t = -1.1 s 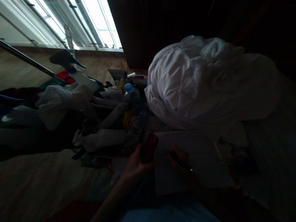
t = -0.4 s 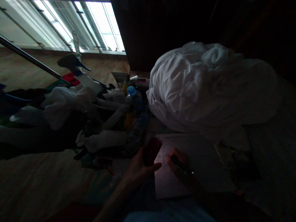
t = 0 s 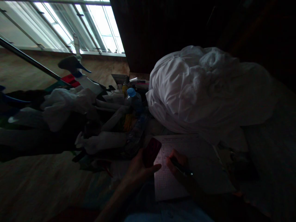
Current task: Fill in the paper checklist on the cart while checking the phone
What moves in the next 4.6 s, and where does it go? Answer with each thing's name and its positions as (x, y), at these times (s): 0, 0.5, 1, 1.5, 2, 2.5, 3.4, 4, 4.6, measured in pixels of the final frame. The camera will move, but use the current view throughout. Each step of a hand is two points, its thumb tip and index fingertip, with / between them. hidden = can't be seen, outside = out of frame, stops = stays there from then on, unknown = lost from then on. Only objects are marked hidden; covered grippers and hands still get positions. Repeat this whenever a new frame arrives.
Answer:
dark red smartphone: (152, 152) (152, 152) (151, 154) (140, 153) (138, 163) (140, 176) (142, 163) (142, 162) (143, 158)
black pen: (180, 166) (180, 167) (179, 167) (189, 162) (189, 176) (198, 172) (185, 191) (181, 188) (178, 172)
left hand: (160, 164)/(150, 151) (160, 165)/(149, 151) (159, 166)/(149, 151) (149, 162)/(145, 153) (150, 171)/(142, 162) (154, 183)/(144, 169) (151, 179)/(143, 160) (153, 175)/(144, 158) (153, 172)/(144, 157)
right hand: (167, 158)/(171, 161) (167, 157)/(170, 162) (167, 157)/(171, 161) (175, 153)/(178, 158) (185, 170)/(179, 163) (198, 163)/(193, 154) (172, 178)/(169, 176) (172, 181)/(167, 176) (167, 168)/(168, 169)

